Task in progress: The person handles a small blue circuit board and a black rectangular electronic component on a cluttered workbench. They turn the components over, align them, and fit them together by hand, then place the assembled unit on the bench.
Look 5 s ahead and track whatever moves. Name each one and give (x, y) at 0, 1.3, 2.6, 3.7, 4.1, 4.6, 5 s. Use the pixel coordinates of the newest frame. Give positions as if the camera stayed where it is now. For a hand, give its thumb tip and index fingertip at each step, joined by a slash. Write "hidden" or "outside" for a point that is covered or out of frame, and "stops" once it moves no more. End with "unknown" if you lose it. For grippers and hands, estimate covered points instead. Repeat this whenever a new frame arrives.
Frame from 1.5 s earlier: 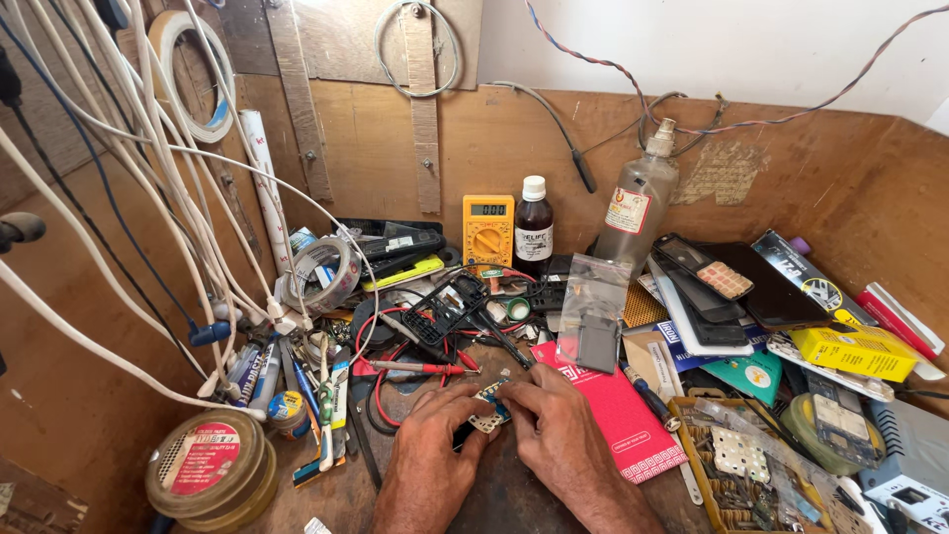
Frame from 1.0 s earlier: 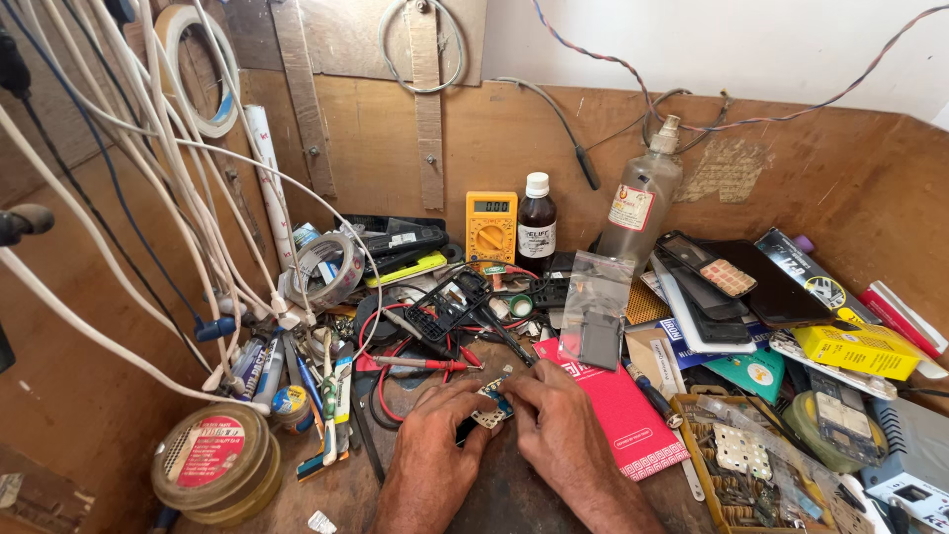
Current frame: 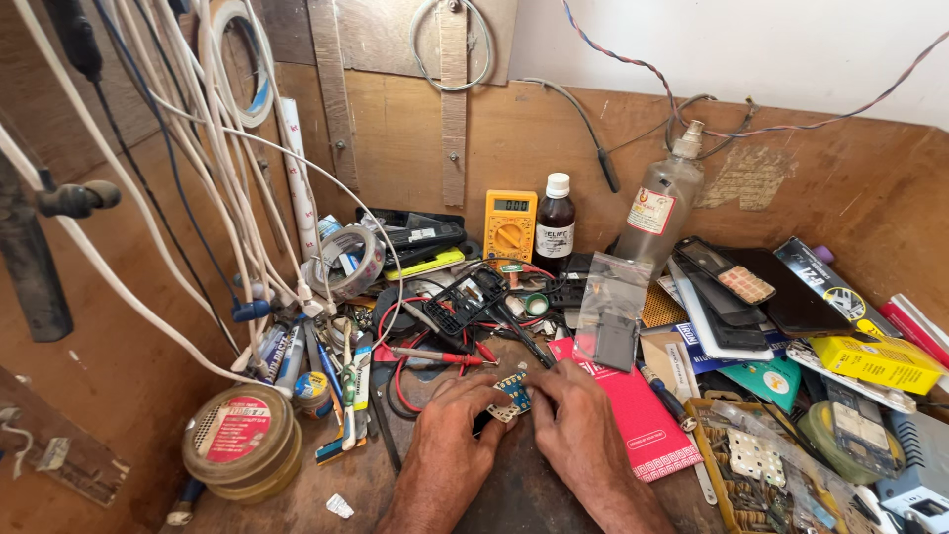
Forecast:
right hand: (535, 393)/(531, 379) (541, 391)/(537, 372) (543, 388)/(535, 371) (549, 402)/(543, 387) (539, 405)/(535, 391) stops

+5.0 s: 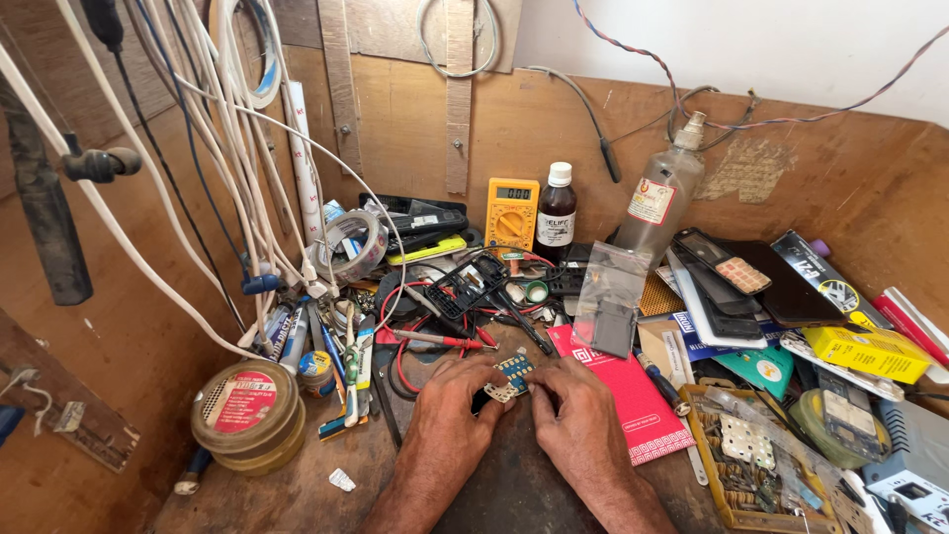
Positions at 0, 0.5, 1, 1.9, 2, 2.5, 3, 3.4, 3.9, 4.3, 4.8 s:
right hand: (535, 389)/(533, 378) (539, 388)/(535, 377) (557, 379)/(554, 367) (536, 409)/(533, 396) (541, 401)/(536, 389) (538, 407)/(534, 393) (545, 403)/(542, 392) (554, 396)/(549, 383) stops

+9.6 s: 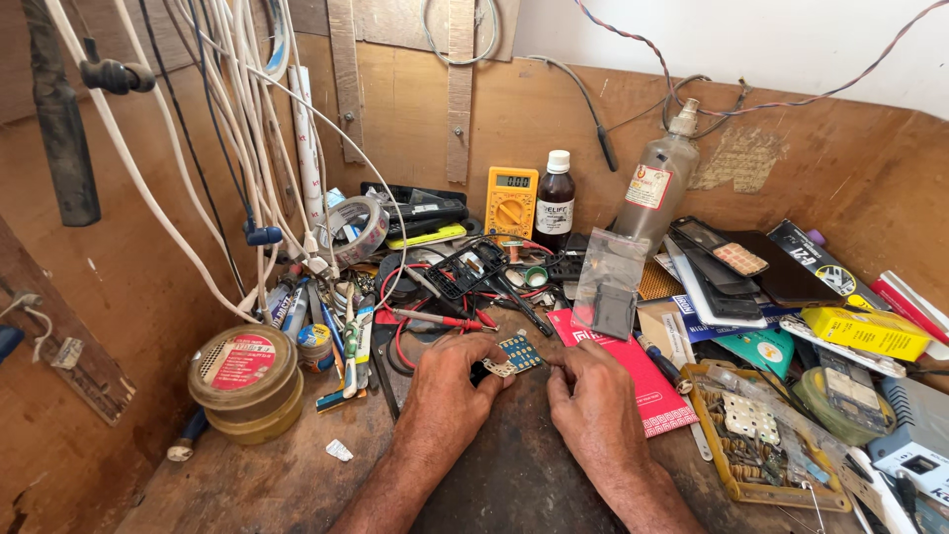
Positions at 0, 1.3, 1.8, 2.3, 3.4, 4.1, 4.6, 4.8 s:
left hand: (508, 377)/(499, 357) (507, 377)/(496, 358) (505, 379)/(497, 360) (507, 377)/(496, 360) (509, 379)/(488, 308) (505, 377)/(506, 352) stops
right hand: (556, 376)/(550, 358) (556, 371)/(547, 354) (554, 374)/(550, 363) (542, 382)/(541, 372) (554, 383)/(524, 350) (539, 379)/(530, 342) (521, 378)/(523, 334) (519, 374)/(525, 329)

